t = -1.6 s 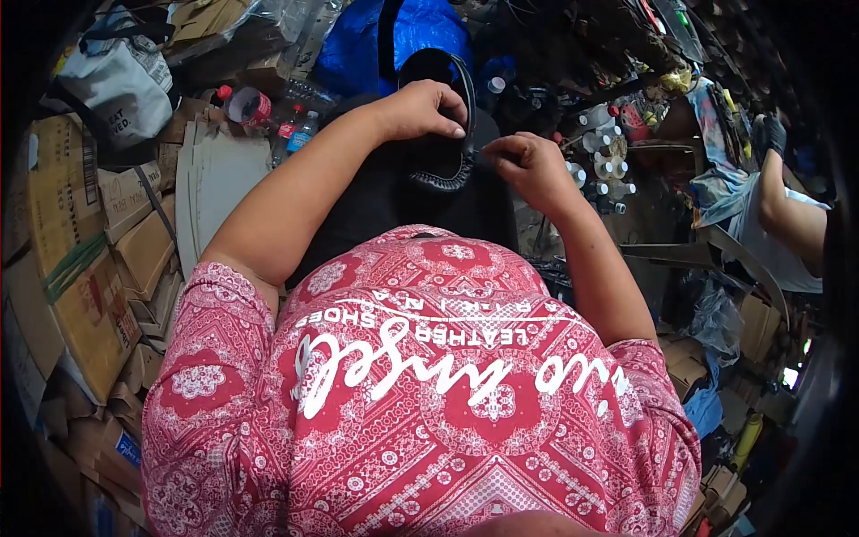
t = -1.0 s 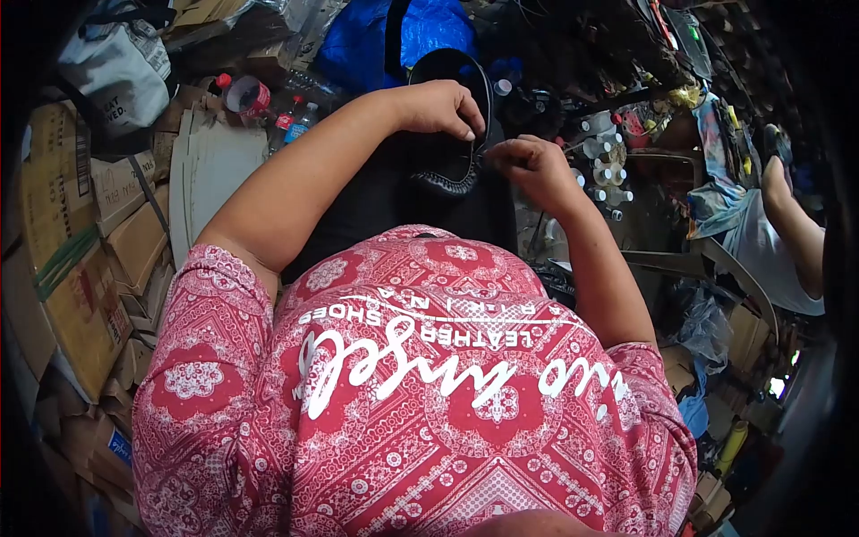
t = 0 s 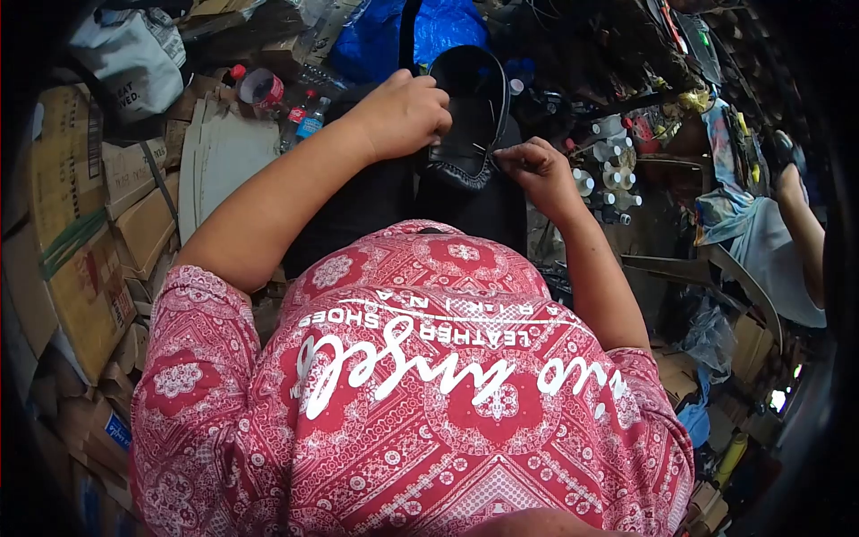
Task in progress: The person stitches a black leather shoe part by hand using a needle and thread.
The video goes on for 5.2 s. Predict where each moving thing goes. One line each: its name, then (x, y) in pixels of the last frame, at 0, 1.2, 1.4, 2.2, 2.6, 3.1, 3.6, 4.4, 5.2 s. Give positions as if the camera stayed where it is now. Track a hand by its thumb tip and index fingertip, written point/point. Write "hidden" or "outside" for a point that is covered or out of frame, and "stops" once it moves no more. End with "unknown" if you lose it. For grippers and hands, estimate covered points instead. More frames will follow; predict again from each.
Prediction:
metal sewing needle with thread: (483, 149) hidden hidden hidden (448, 152) (467, 156) (468, 156) (465, 154) (503, 149)
left hand: (429, 140)/(433, 133) (447, 162)/(441, 150) (448, 145)/(443, 142) (277, 25)/(294, 7) (419, 160)/(430, 150) (441, 156)/(454, 152) (442, 157)/(452, 153) (446, 161)/(455, 146) (452, 156)/(449, 150)

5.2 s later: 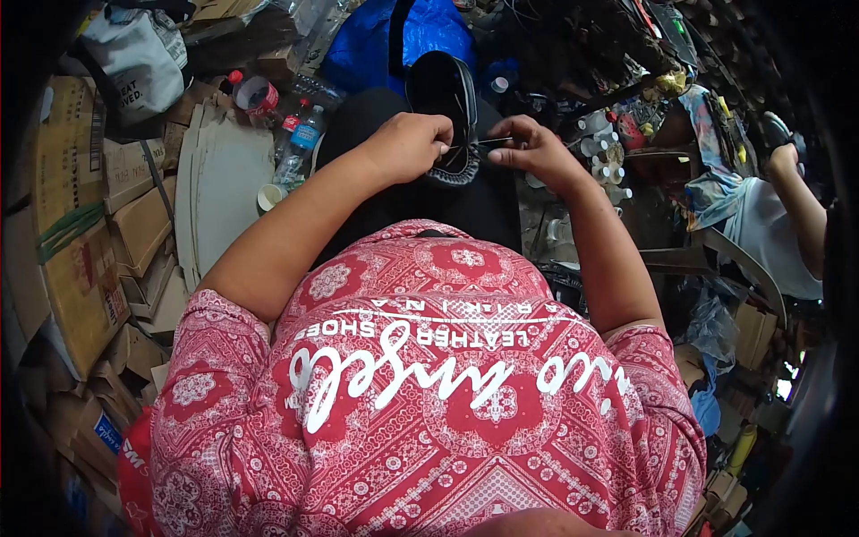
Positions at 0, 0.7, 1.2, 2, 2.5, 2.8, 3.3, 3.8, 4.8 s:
metal sewing needle with thread: (494, 140) (521, 132) (538, 127) (489, 129) (474, 145) (471, 147) hidden hidden hidden
metal sewing needle with thread: (459, 106) (413, 116) (374, 127) hidden hidden hidden hidden hidden hidden
left hand: (445, 148)/(442, 144) (449, 147)/(449, 142) (354, 123)/(352, 134) (458, 136)/(447, 96) (463, 143)/(464, 121) (455, 148)/(466, 134) (453, 148)/(464, 133) (453, 140)/(458, 113) (328, 117)/(319, 115)
right hand: (492, 151)/(495, 146) (493, 146)/(489, 138) (544, 140)/(543, 135) (507, 137)/(501, 125) (487, 154)/(481, 145) (490, 159)/(481, 150) (485, 155)/(477, 150) (476, 156)/(478, 151) (502, 178)/(511, 182)

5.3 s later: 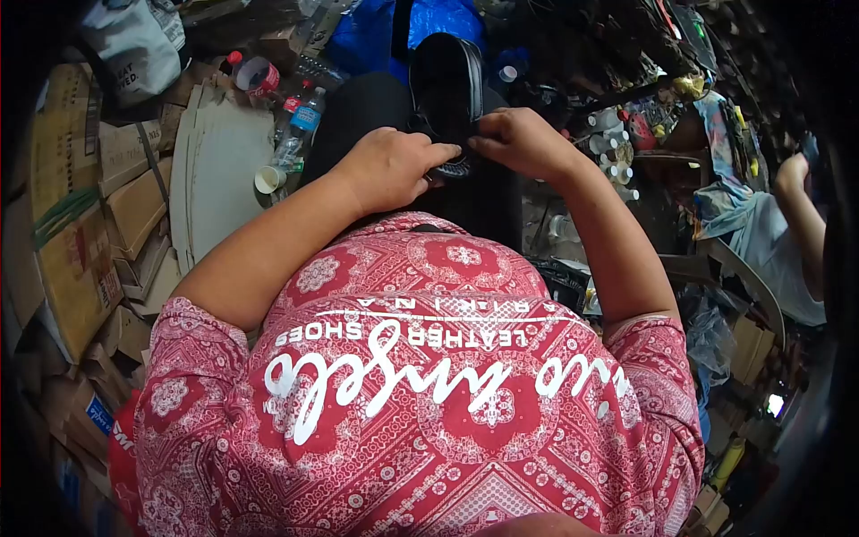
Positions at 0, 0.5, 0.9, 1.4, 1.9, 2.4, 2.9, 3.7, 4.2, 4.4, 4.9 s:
black leather shoe upper: (446, 105) (445, 101) (452, 109) (449, 127) (451, 131) (453, 130) (448, 110) stops
metal sewing needle with thread: hidden (521, 129) (483, 137) (479, 137) (479, 134) (477, 134) (463, 131) (439, 145) (460, 134) stops
left hand: (432, 182)/(453, 153) (433, 178)/(446, 149) (466, 110)/(465, 73) (463, 126)/(466, 119) (463, 125)/(469, 121) (465, 128)/(470, 119) (398, 96)/(434, 80) (418, 146)/(430, 135) (428, 132)/(445, 129) (423, 140)/(440, 135) (429, 134)/(444, 130)
right hand: (472, 146)/(489, 139) (540, 148)/(540, 147) (510, 147)/(497, 135) (503, 149)/(491, 137) (504, 144)/(492, 134) (500, 148)/(485, 136) (494, 151)/(482, 139) (505, 155)/(485, 143) stops

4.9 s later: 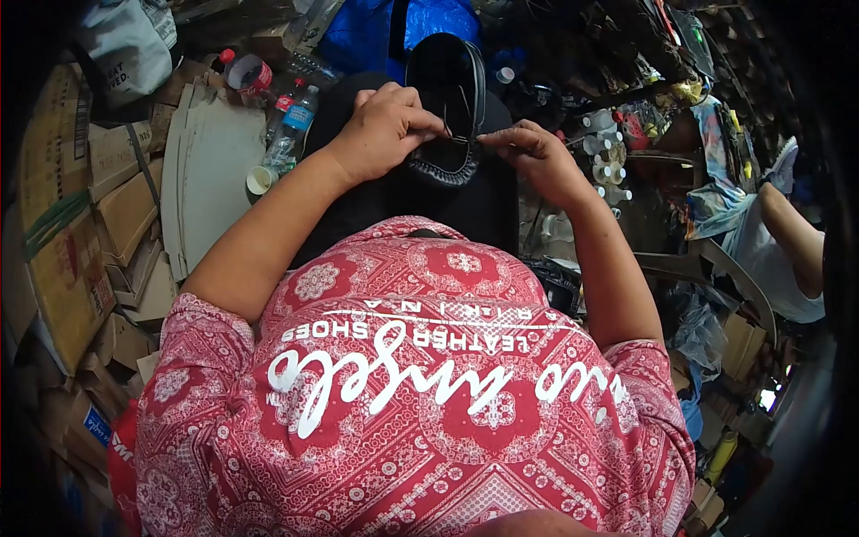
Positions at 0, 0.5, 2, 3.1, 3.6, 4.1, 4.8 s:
metal sewing needle with thread: (458, 140) (457, 137) (474, 139) hidden hidden hidden (480, 130)
left hand: (427, 136)/(441, 133) (426, 132)/(440, 129) (447, 143)/(445, 125) (448, 141)/(451, 137) (420, 145)/(431, 140) (444, 93)/(437, 104) (463, 124)/(457, 74)
right hand: (503, 154)/(483, 141) (504, 149)/(481, 138) (487, 149)/(475, 131) (531, 112)/(532, 104) (507, 142)/(497, 137) (527, 73)/(513, 79) (501, 133)/(494, 124)

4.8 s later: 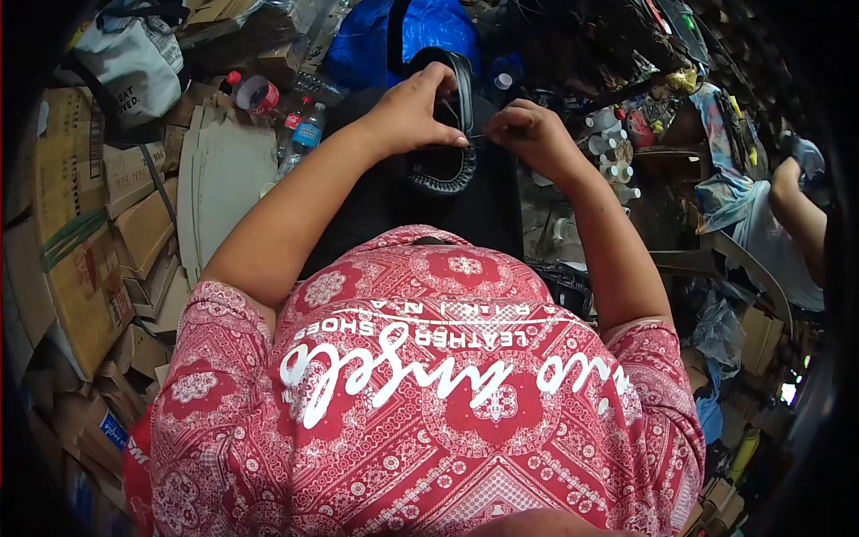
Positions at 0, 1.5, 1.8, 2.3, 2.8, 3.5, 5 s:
left hand: (461, 132)/(453, 84) (452, 142)/(458, 122) (451, 129)/(441, 101) (387, 79)/(388, 77) (407, 74)/(397, 104) (421, 199)/(428, 150) (425, 192)/(445, 161)
right hand: (499, 138)/(491, 130) (491, 150)/(480, 147) (479, 152)/(480, 145) (516, 137)/(511, 137) (482, 162)/(500, 165) (488, 165)/(514, 178) (622, 134)/(603, 146)

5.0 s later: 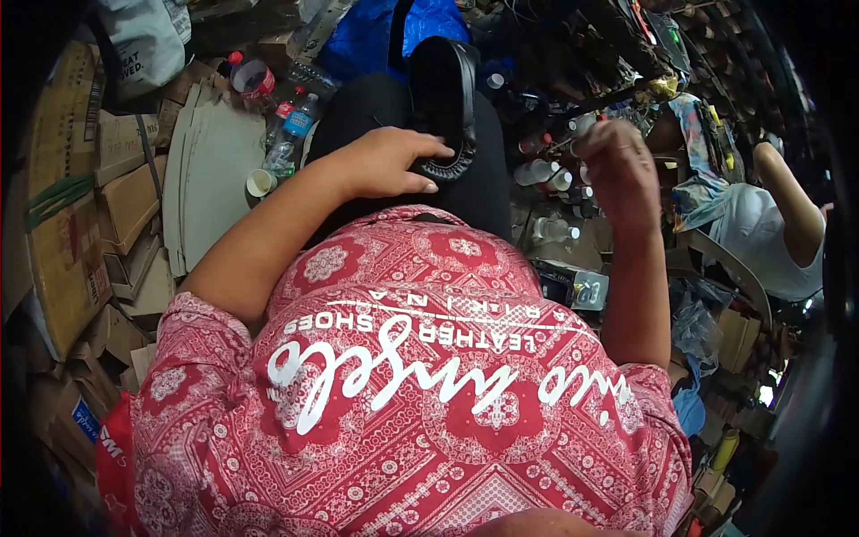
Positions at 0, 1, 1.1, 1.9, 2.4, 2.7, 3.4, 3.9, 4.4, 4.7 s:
left hand: (422, 183)/(442, 153) (327, 144)/(303, 147) (339, 143)/(315, 145) (355, 114)/(355, 93) (408, 130)/(406, 114) (436, 116)/(418, 110) (462, 127)/(465, 116) (445, 118)/(439, 112) (444, 118)/(438, 111) (437, 132)/(448, 121)
right hand: (620, 131)/(602, 141) (539, 170)/(554, 173) (536, 166)/(549, 170) (456, 197)/(455, 162) (461, 203)/(466, 173) (453, 195)/(456, 167) (476, 134)/(473, 138) (487, 151)/(482, 138) (479, 157)/(475, 147) (463, 144)/(465, 139)

